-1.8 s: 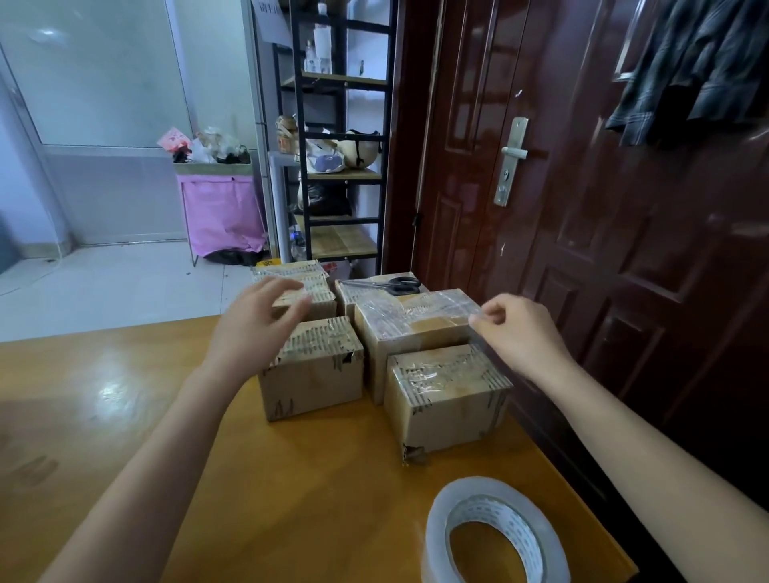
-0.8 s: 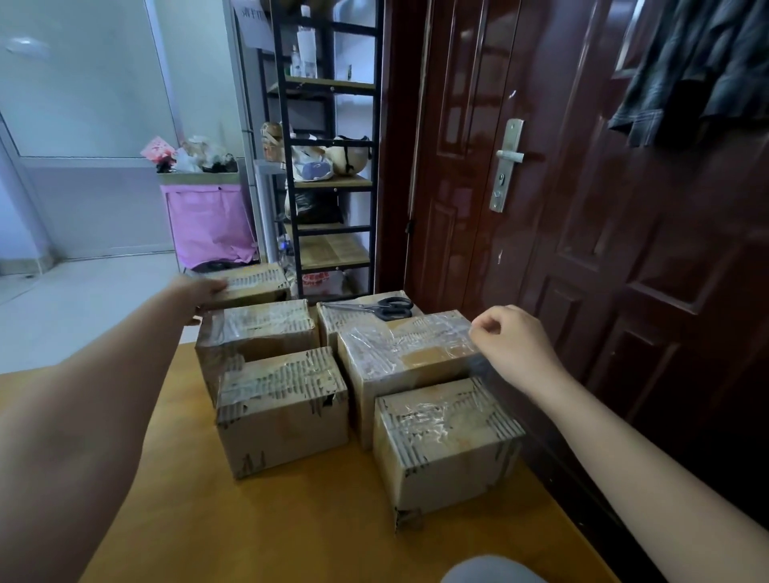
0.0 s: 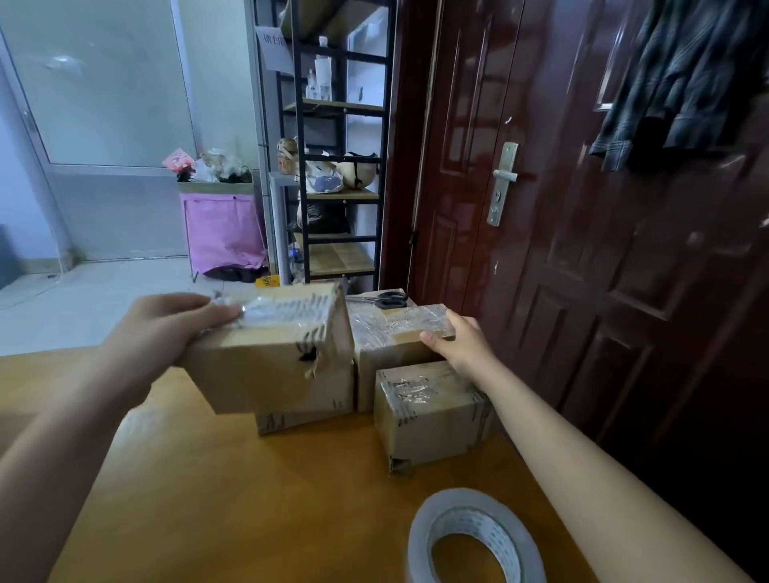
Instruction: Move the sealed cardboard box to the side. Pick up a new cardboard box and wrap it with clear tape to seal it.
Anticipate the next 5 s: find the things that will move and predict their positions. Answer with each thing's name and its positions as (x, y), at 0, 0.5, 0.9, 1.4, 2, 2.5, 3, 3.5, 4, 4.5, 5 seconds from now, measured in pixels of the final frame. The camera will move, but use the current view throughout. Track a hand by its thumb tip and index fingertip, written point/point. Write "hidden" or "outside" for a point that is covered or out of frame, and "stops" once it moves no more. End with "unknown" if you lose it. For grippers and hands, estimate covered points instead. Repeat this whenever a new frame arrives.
small sealed cardboard box with torn corner: (274, 349) (312, 449) (315, 442) (315, 442) (315, 442) (315, 442) (315, 442) (301, 436) (290, 423) (279, 420) (264, 422)
small cardboard box with printed flaps: (433, 415) (433, 415) (433, 415) (433, 415) (433, 415) (432, 415) (402, 385) (402, 385) (402, 385) (397, 382) (427, 380)
small sealed cardboard box with printed top: (300, 420) (300, 420) (300, 420) (300, 420) (300, 420) (302, 357) (277, 346) stops
large taped cardboard box: (399, 339) (396, 342) (396, 340) (390, 332) (384, 329) stops
black-handled scissors: (382, 299) (382, 299) (382, 299) (382, 299) (382, 299) (382, 299) (382, 299) (357, 280) (366, 270) (403, 305) (403, 305)
left hand: (241, 305)/(239, 309) (290, 406)/(268, 396) (301, 331)/(278, 309) (290, 311)/(287, 302) (299, 309)/(287, 290) (298, 360)/(298, 338) (334, 346)/(322, 317) (339, 423)/(355, 351) (331, 404)/(349, 344) (314, 401)/(339, 350) (387, 370)/(399, 339)
right hand: (420, 330)/(449, 306) (421, 329)/(450, 305) (417, 333)/(442, 312) (405, 324)/(429, 313) (406, 308)/(437, 289) (416, 348)/(441, 315) (385, 322)/(406, 285) (361, 288)/(379, 285) (369, 274)/(382, 264) (406, 344)/(414, 335) (445, 385)/(453, 353)

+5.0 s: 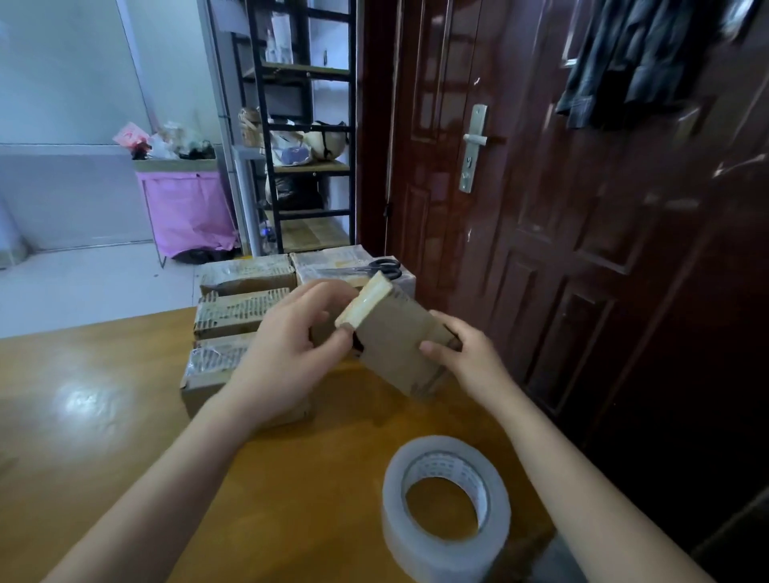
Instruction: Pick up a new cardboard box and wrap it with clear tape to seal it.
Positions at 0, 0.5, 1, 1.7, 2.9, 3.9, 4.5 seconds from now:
small cardboard box with printed flaps: (396, 337) (360, 362) (310, 484) (389, 468) (398, 473) (500, 477) (500, 477)
roll of clear tape: (445, 505) (445, 505) (445, 505) (507, 480) (515, 478) (645, 409) (691, 396)
left hand: (352, 324)/(364, 296) (346, 351)/(336, 258) (304, 442)/(326, 371) (387, 410)/(382, 368) (388, 412)/(396, 402) (505, 340)/(502, 363) (590, 315)/(573, 366)
right hand: (416, 341)/(423, 312) (386, 380)/(385, 424) (446, 455)/(469, 407) (549, 465)/(531, 414) (475, 521)/(503, 529) (685, 383)/(636, 393) outside/(708, 339)

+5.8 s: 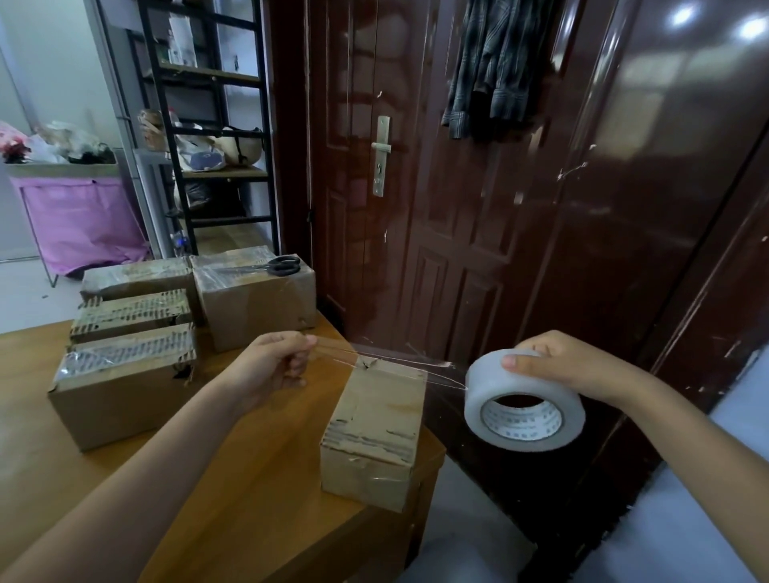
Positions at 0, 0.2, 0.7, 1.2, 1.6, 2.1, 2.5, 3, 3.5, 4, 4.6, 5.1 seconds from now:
small cardboard box with printed flaps: (374, 433) (374, 433) (374, 433) (379, 434) (379, 433) (394, 433) (364, 419) (350, 428) (355, 417) (351, 406) (342, 426) (348, 419)
roll of clear tape: (524, 402) (513, 404) (475, 415) (475, 417) (474, 418) (482, 420) (449, 357) (393, 331) (459, 409) (513, 474) (468, 451) (459, 396)
left hand: (317, 339)/(299, 358) (315, 348)/(298, 365) (354, 390)/(342, 409) (379, 380)/(384, 350) (379, 378)/(382, 347) (437, 466)/(424, 378) (356, 416)/(358, 355) (389, 404)/(359, 343) (375, 392)/(356, 334) (365, 368)/(356, 345) (338, 371)/(368, 357) (373, 400)/(358, 364)
right hand: (496, 366)/(523, 381) (486, 370)/(514, 387) (427, 391)/(475, 390) (424, 391)/(478, 391) (423, 390)/(476, 393) (434, 380)/(487, 391) (425, 305)/(411, 302) (402, 278)/(392, 292) (465, 356)/(460, 397) (473, 409)/(499, 454) (420, 409)/(468, 423) (464, 388)/(446, 368)

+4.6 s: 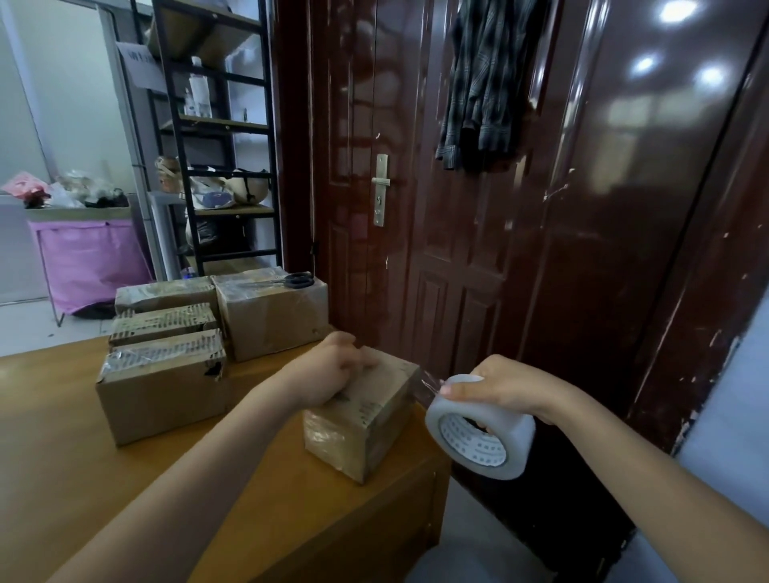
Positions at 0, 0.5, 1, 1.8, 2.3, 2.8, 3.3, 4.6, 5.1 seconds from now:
small cardboard box with printed flaps: (362, 412) (367, 403) (362, 403) (373, 396) (362, 399) (366, 420) (356, 393) (355, 376) (355, 397)
roll of clear tape: (479, 427) (468, 370) (388, 318) (506, 459) (493, 432) (469, 441) (408, 327) (520, 479) (488, 456)
left hand: (355, 363)/(382, 352) (390, 383)/(372, 359) (370, 358)/(363, 353) (390, 376)/(351, 337) (379, 352)/(355, 356) (418, 396)/(366, 373) (362, 363)/(360, 338) (359, 352)/(338, 357) (358, 349)/(367, 338)
right hand: (433, 390)/(478, 404) (472, 358)/(454, 350) (396, 296)/(394, 310) (479, 394)/(492, 443) (454, 374)/(498, 406) (440, 387)/(467, 431) (409, 289)/(402, 299) (494, 414)/(542, 453) (459, 400)/(507, 429)

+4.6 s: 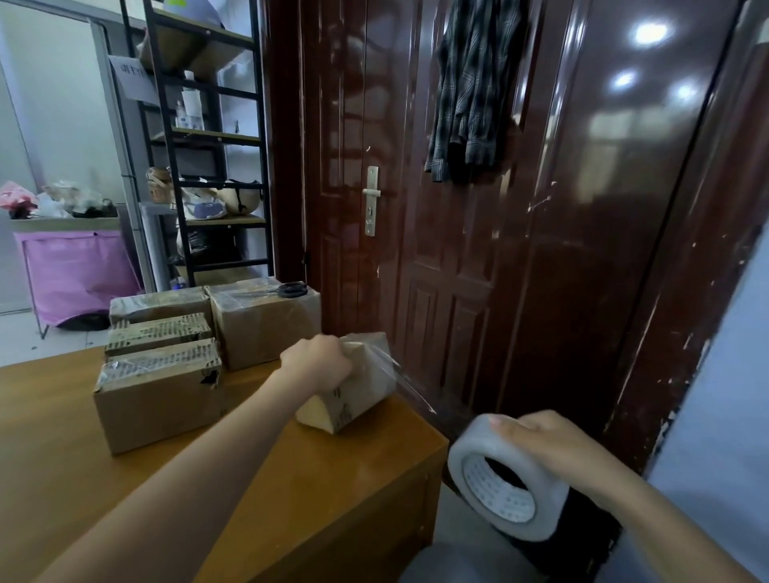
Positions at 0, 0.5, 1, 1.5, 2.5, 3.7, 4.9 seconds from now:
small cardboard box with printed flaps: (348, 382) (348, 402) (353, 400) (344, 407) (334, 395) (340, 397) (344, 408)
roll of clear tape: (507, 477) (477, 457) (470, 384) (425, 412) (359, 324) (462, 461) (452, 466)
left hand: (352, 359)/(332, 364) (351, 356)/(360, 345) (372, 389)/(356, 385) (358, 366)/(359, 366) (334, 354)/(321, 362) (348, 367)/(335, 383) (355, 373)/(345, 382)
right hand: (482, 415)/(527, 452) (449, 403)/(494, 430) (448, 321)/(474, 357) (409, 362)/(423, 388) (369, 281)/(365, 307) (426, 397)/(475, 426) (396, 407)/(444, 409)

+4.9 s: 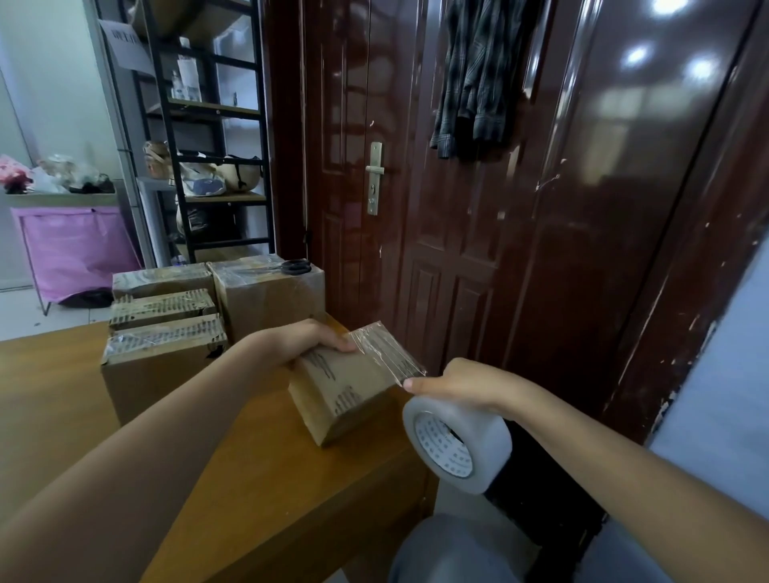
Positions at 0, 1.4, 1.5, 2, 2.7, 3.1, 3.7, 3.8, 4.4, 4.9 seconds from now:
small cardboard box with printed flaps: (350, 383) (338, 362) (335, 362) (341, 377) (343, 373) (332, 375) (336, 383) (335, 383) (352, 379) (364, 382)
roll of clear tape: (457, 440) (469, 457) (463, 441) (444, 435) (449, 441) (417, 412) (412, 416) (424, 430) (451, 400) (474, 420)
left hand: (361, 349)/(351, 358) (347, 336)/(345, 321) (345, 325)/(354, 297) (367, 379)/(345, 319) (359, 352)/(359, 334) (345, 337)/(357, 313) (353, 379)/(355, 321) (356, 382)/(355, 322) (378, 365)/(366, 318) (384, 373)/(374, 312)
right hand: (402, 383)/(450, 385) (429, 387)/(447, 432) (424, 378)/(439, 418) (405, 367)/(434, 395) (400, 370)/(427, 407) (377, 344)/(407, 372) (396, 371)/(406, 400) (396, 375)/(404, 413) (419, 336)/(422, 378) (445, 352)/(459, 394)

